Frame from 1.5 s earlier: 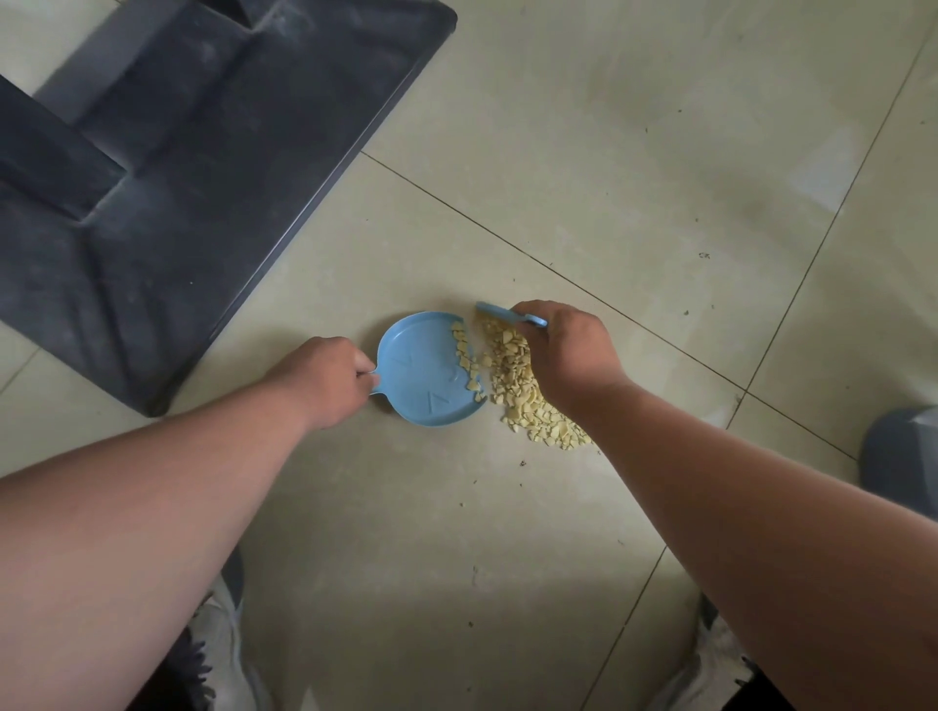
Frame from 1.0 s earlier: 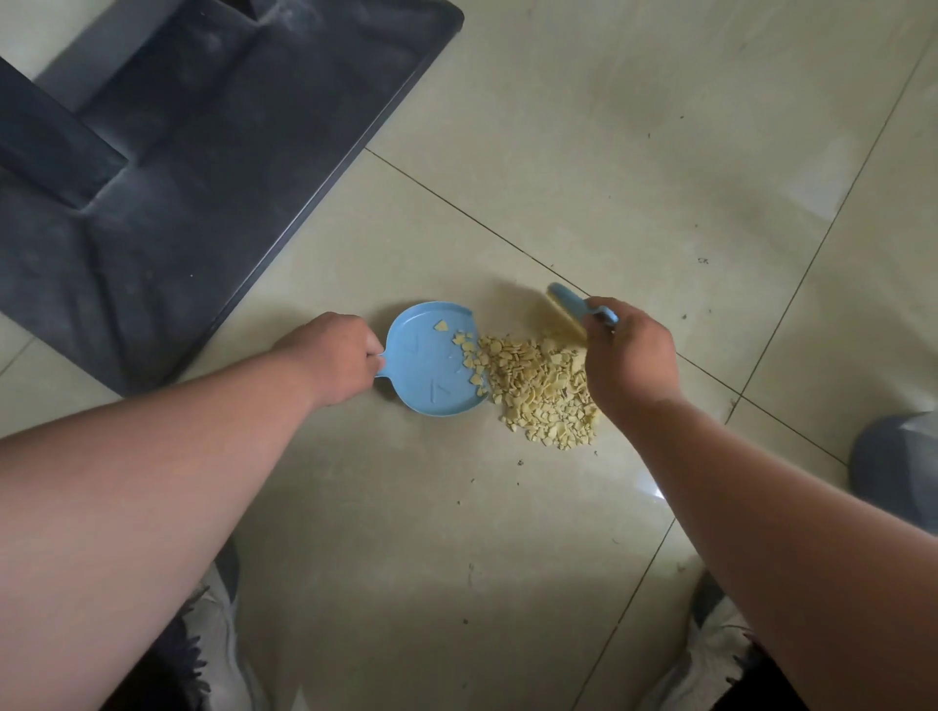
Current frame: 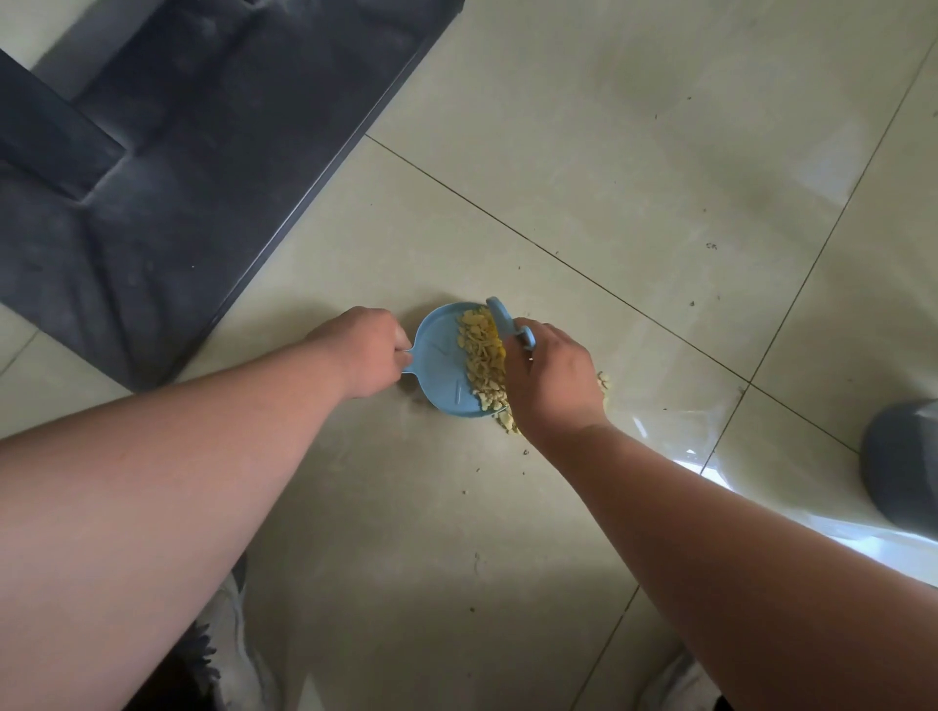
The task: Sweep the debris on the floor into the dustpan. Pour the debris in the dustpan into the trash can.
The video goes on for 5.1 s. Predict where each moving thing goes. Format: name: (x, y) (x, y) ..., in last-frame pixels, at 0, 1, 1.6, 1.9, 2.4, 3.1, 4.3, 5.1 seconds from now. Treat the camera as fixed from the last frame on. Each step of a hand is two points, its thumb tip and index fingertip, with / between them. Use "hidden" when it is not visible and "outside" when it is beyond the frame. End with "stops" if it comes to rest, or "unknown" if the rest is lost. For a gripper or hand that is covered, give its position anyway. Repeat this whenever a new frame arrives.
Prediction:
small blue dustpan: (453, 359) (478, 296) (707, 107) outside outside outside outside (810, 186)
blue hand brush with yellow bristles: (501, 321) (567, 255) outside outside outside outside outside outside
pile of pale yellow crumbs: (487, 362) (503, 297) (666, 139) (864, 111) outside outside (550, 406) (550, 406)
left hand: (401, 353)/(375, 358) (412, 309)/(413, 332) (575, 130)/(579, 173) (911, 50)/(892, 93) outside outside outside (688, 185)/(706, 180)
right hand: (520, 340)/(516, 359) (613, 224)/(588, 237) outside outside outside outside outside outside

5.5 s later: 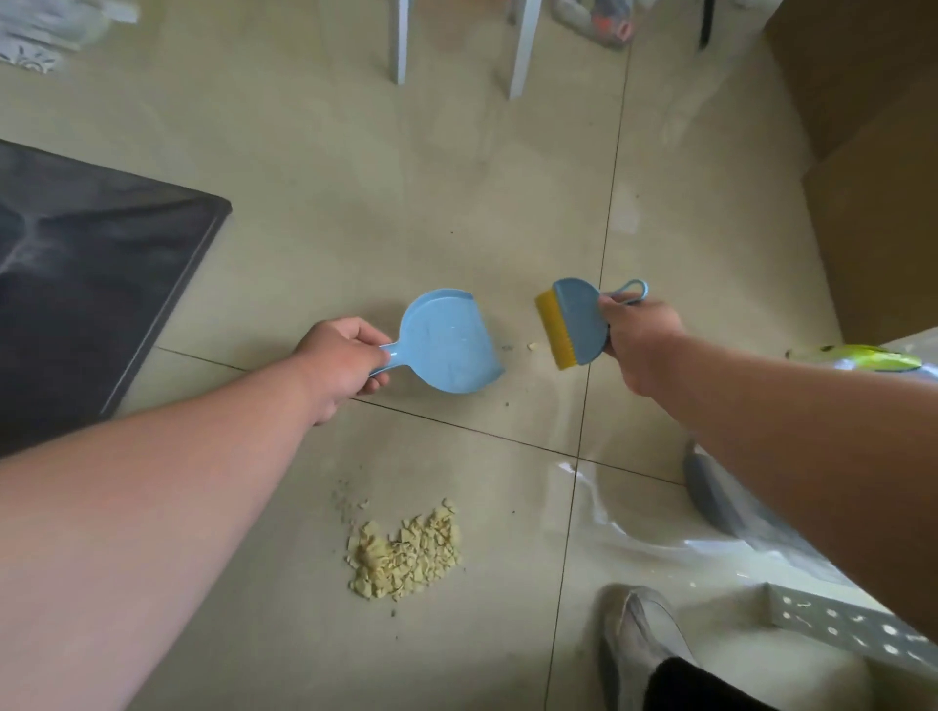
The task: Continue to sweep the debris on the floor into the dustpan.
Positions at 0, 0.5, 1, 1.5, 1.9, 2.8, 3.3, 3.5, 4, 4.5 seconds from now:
small blue dustpan: (446, 342) (429, 364) (342, 406) (280, 463) (230, 484) (227, 548) (196, 513) (186, 518) (154, 529) (80, 527)
blue hand brush with yellow bristles: (576, 321) (552, 337) (474, 373) (405, 459) (354, 454) (331, 515) (306, 457) (319, 498) (281, 477) (190, 569)
left hand: (378, 360)/(386, 356) (371, 373)/(381, 372) (275, 425)/(285, 421) (211, 501)/(214, 494) (151, 523)/(154, 517) (141, 579)/(145, 570) (104, 552)/(109, 540) (98, 557)/(100, 544) (57, 575)/(59, 564) outside
right hand: (597, 293)/(596, 313) (578, 315)/(573, 329) (494, 348)/(489, 360) (418, 433)/(419, 444) (368, 426)/(368, 431) (341, 486)/(339, 501) (330, 442)/(323, 447) (345, 484)/(334, 488) (296, 451)/(288, 460) (210, 533)/(203, 547)

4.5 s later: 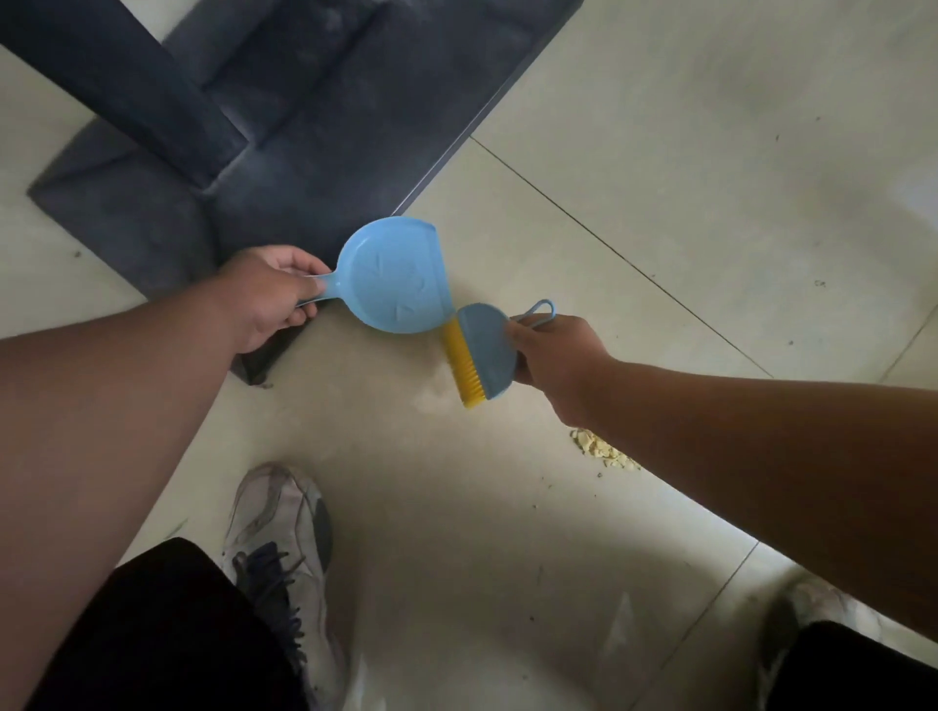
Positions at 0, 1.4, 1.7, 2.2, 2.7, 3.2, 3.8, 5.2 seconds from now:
small blue dustpan: (391, 276) (506, 361) (526, 395) (533, 406) (539, 395) (536, 403) (538, 408) (566, 422)
blue hand brush with yellow bristles: (482, 352) (771, 415) (774, 433) (768, 434) (770, 491) (808, 539) (715, 453) (680, 444)
pile of pale yellow crumbs: (601, 449) (601, 449) (601, 449) (601, 449) (601, 449) (601, 449) (635, 434) (626, 422)
left hand: (324, 287)/(328, 283) (447, 345)/(448, 339) (467, 374)/(460, 367) (471, 386)/(474, 398) (468, 377)/(474, 396) (462, 384)/(458, 404) (468, 382)/(465, 404) (487, 410)/(494, 433)
right hand: (506, 330)/(498, 339) (819, 418)/(788, 427) (812, 445)/(794, 464) (808, 449)/(786, 445) (804, 503)/(783, 527) (852, 551)/(831, 579) (748, 462)/(728, 489) (711, 457)/(690, 472)

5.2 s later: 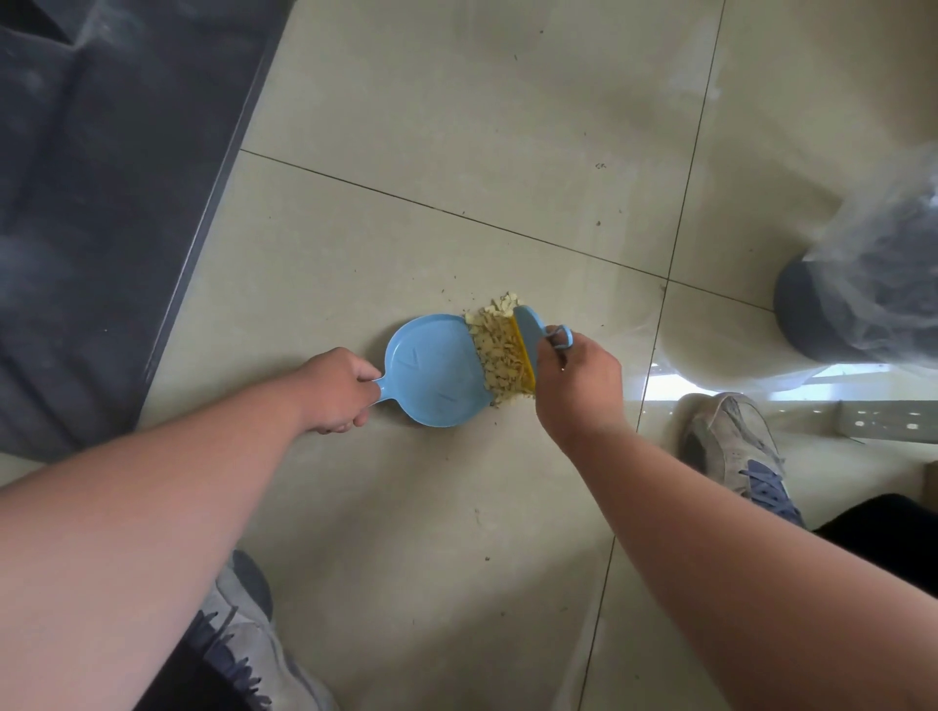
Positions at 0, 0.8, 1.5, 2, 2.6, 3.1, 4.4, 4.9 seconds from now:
small blue dustpan: (434, 369) (398, 348) (384, 330) (388, 330) (341, 385) (377, 412) (364, 381) (410, 400)
blue hand brush with yellow bristles: (528, 342) (517, 297) (487, 281) (403, 298) (567, 347) (522, 386) (523, 327) (458, 371)
pile of pale yellow crumbs: (497, 349) (413, 351) (399, 335) (396, 341) (344, 394) (378, 417) (372, 388) (413, 410)
left hand: (358, 391)/(370, 408) (330, 379)/(335, 396) (316, 350)/(309, 368) (336, 355)/(348, 372) (268, 382)/(271, 402) (307, 409)/(321, 424) (291, 390)/(307, 396) (338, 403)/(355, 412)
right hand: (553, 340)/(547, 362) (545, 298)/(535, 305) (512, 280)/(513, 307) (430, 303)/(432, 329) (592, 353)/(584, 369) (540, 399)/(536, 420) (548, 331)/(543, 352) (472, 383)/(469, 404)

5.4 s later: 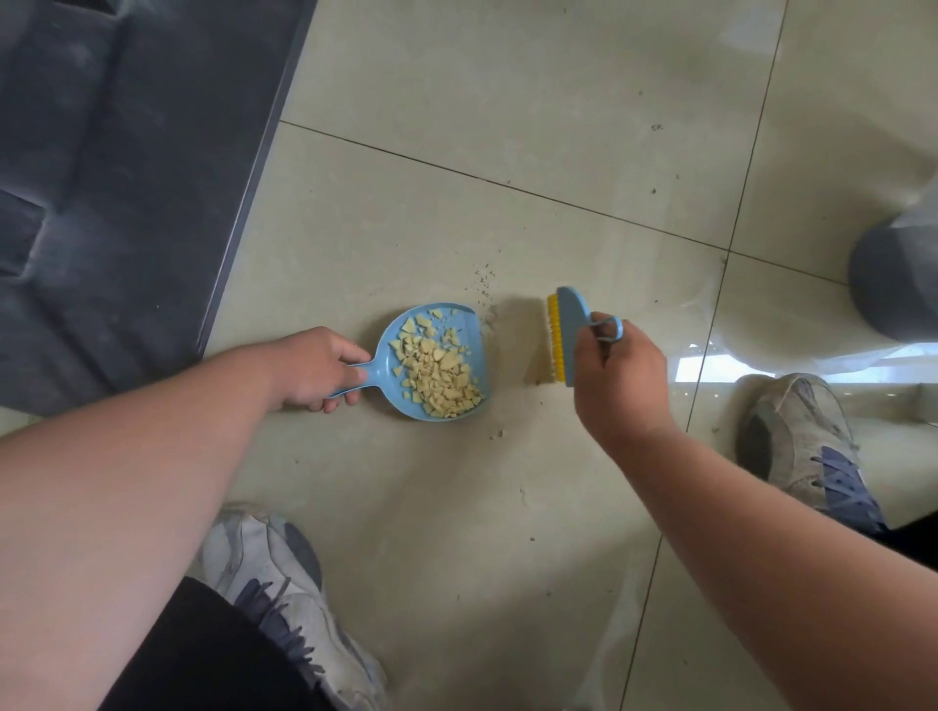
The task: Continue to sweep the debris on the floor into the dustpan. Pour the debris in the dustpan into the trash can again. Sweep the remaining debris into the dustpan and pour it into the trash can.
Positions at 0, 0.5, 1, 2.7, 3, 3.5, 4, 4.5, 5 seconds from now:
small blue dustpan: (429, 362) (431, 308) (541, 150) outside outside outside (411, 172) (387, 394) (380, 353)
blue hand brush with yellow bristles: (567, 334) (575, 289) (714, 76) outside outside outside (517, 102) (511, 420) (499, 386)
pile of pale yellow crumbs: (435, 369) (439, 315) (557, 163) outside outside hidden hidden hidden hidden
left hand: (356, 377)/(362, 392) (358, 341)/(368, 353) (435, 205)/(452, 212) outside outside outside (300, 233)/(318, 228) (315, 415)/(332, 417) (313, 376)/(329, 372)
right hand: (595, 333)/(582, 344) (611, 282)/(600, 294) (781, 40)/(745, 83) outside outside outside (566, 39)/(555, 66) (511, 383)/(519, 398) (506, 350)/(519, 367)

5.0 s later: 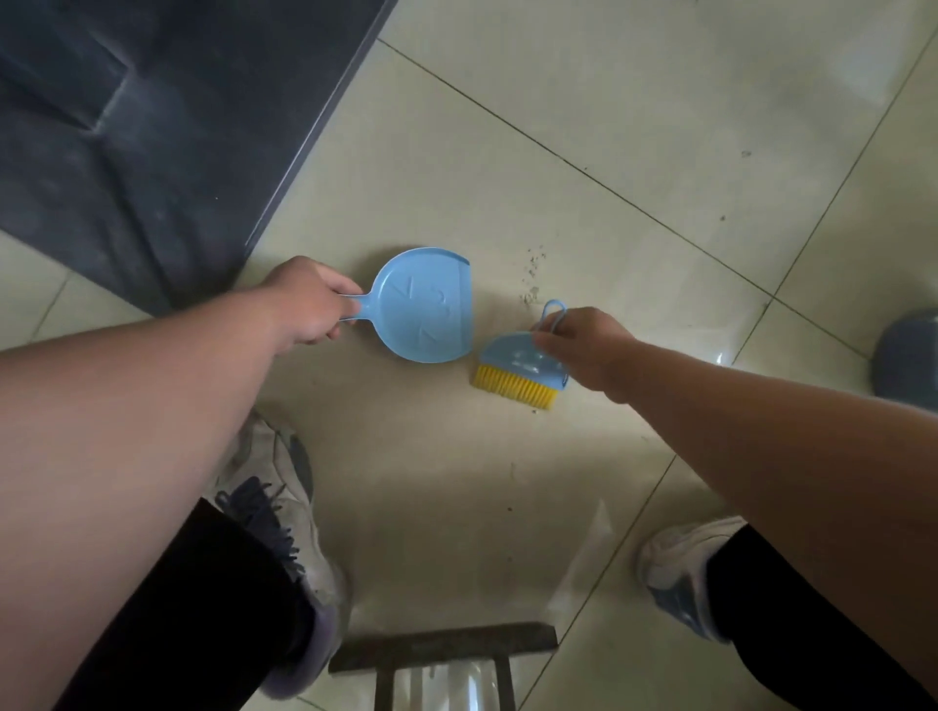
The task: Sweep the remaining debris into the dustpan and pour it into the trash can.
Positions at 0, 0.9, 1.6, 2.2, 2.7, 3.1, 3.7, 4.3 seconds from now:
small blue dustpan: (419, 305) (436, 279) (438, 294) (441, 290) (421, 292) (419, 295) (548, 166) outside
blue hand brush with yellow bristles: (522, 367) (582, 207) (576, 270) (454, 279) (547, 257) (421, 276) (623, 125) outside
left hand: (352, 309)/(367, 309) (374, 270)/(390, 276) (366, 297)/(366, 313) (387, 297)/(384, 316) (347, 295)/(357, 314) (370, 306)/(372, 324) (477, 187)/(486, 187) outside
right hand: (539, 335)/(545, 354) (610, 223)/(594, 214) (590, 292)/(581, 272) (475, 305)/(469, 288) (560, 278)/(551, 272) (436, 292)/(434, 277) (683, 79)/(658, 122) outside

